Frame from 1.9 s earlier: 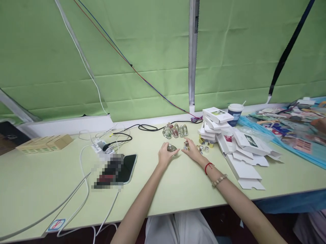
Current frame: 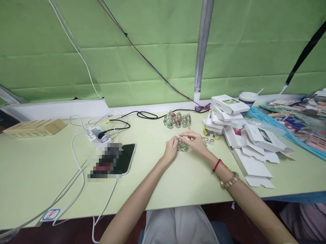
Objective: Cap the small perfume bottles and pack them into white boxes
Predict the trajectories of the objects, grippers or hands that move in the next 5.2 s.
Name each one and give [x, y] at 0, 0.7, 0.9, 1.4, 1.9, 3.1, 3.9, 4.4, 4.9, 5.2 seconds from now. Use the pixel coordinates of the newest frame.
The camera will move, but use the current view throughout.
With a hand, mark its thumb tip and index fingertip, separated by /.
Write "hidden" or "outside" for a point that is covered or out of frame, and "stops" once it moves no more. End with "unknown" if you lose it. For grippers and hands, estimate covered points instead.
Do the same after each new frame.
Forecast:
clear glass perfume bottle: [182, 146] [183, 146] [183, 146] [181, 146] [185, 149] [183, 146] [155, 128] stops
clear glass perfume bottle: [169, 121] [169, 121] [169, 121] [169, 121] [169, 121] [169, 121] [169, 121] [172, 119] [172, 121] [176, 131]
silver bottle cap: [180, 138] [181, 139] [181, 139] hidden hidden hidden [153, 122] stops
left hand: [177, 138]/[180, 143] [178, 138]/[181, 141] [178, 138]/[179, 143] [175, 139]/[178, 143] [180, 141]/[181, 148] [185, 147]/[181, 143] [156, 129]/[149, 125] [176, 127]/[166, 115] [175, 126]/[167, 120] [181, 135]/[173, 127]
right hand: [181, 138]/[179, 136] [180, 139]/[179, 137] [181, 140]/[179, 136] [190, 133]/[186, 130] [189, 136]/[185, 134] [180, 142]/[179, 137] [187, 140]/[180, 139] [189, 141]/[183, 135] [186, 141]/[183, 141] [187, 141]/[184, 141]

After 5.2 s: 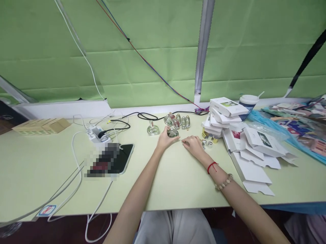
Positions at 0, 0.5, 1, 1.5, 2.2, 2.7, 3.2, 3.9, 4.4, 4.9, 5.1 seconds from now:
clear glass perfume bottle: [173, 132] [181, 150] [181, 151] [182, 151] [183, 152] [184, 152] [181, 150] stops
left hand: [179, 137]/[171, 129] [184, 148]/[179, 148] [185, 149]/[178, 152] [184, 149]/[180, 150] [184, 151]/[183, 147] [184, 150]/[183, 147] [185, 148]/[180, 148] stops
right hand: [184, 143]/[182, 143] [185, 136]/[182, 133] [182, 137]/[180, 133] [179, 142]/[178, 139] [177, 147]/[180, 145] [180, 147]/[178, 143] [189, 133]/[187, 133] [194, 142]/[190, 136] [202, 142]/[200, 137] [194, 132]/[195, 131] [188, 130]/[188, 134]

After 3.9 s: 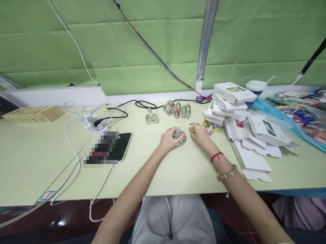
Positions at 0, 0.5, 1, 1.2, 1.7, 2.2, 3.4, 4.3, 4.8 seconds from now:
clear glass perfume bottle: [179, 136] [179, 136] [179, 137] [180, 137] [180, 137] [184, 140] [170, 129] [152, 117] [150, 120]
silver bottle cap: hidden hidden [196, 123] [190, 126] [187, 123] [187, 125] [168, 123] hidden hidden
left hand: [183, 135]/[179, 135] [183, 134]/[179, 136] [184, 134]/[179, 136] [184, 135]/[179, 137] [185, 135]/[179, 137] [188, 139]/[183, 139] [175, 130]/[168, 127] [161, 120]/[152, 111] [180, 114]/[171, 103]
right hand: [194, 131]/[190, 125] [202, 131]/[200, 126] [195, 121]/[195, 119] [189, 118]/[188, 123] [188, 118]/[183, 117] [186, 119]/[184, 117] [183, 126]/[179, 121] [179, 137]/[175, 136] [189, 131]/[186, 125]

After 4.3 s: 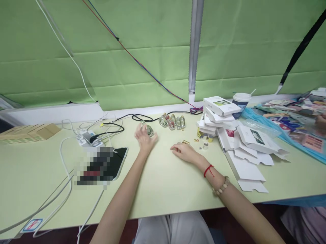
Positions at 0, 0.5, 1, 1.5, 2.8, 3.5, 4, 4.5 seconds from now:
pink glass perfume bottle: [172, 123] [171, 123] [172, 127] [173, 142] stops
left hand: [157, 134]/[148, 125] [175, 127]/[166, 117] [178, 129]/[170, 122] [181, 146]/[173, 139] [179, 144]/[173, 142] [180, 145]/[174, 142] stops
right hand: [174, 150]/[171, 149] [184, 144]/[181, 138] [186, 139]/[183, 134] [185, 139]/[182, 134] [177, 138]/[176, 134] [178, 138]/[174, 139] [177, 132]/[175, 130] [172, 138]/[171, 136]

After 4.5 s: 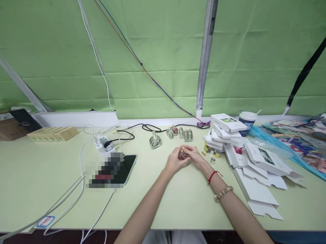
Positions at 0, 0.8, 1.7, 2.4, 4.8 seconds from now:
pink glass perfume bottle: [183, 154] [183, 154] [183, 155] [179, 153] [176, 156]
left hand: [189, 158]/[184, 152] [189, 158]/[185, 151] [189, 158]/[186, 153] [187, 157]/[181, 147] [174, 144]/[183, 150]
right hand: [182, 148]/[181, 147] [181, 149]/[181, 147] [182, 149]/[183, 147] [181, 147]/[180, 142] [171, 165]/[171, 142]

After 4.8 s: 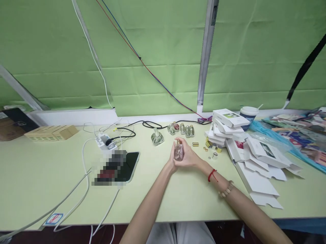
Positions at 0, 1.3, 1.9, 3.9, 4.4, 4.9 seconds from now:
pink glass perfume bottle: [179, 152] [182, 150] [182, 147] hidden hidden [269, 199]
left hand: [176, 140]/[185, 145] [177, 138]/[179, 148] [176, 138]/[180, 143] [175, 139]/[181, 145] [169, 139]/[173, 141] [193, 147]/[200, 157]
right hand: [175, 161]/[174, 139] [183, 139]/[186, 130] [179, 146]/[182, 132] unknown

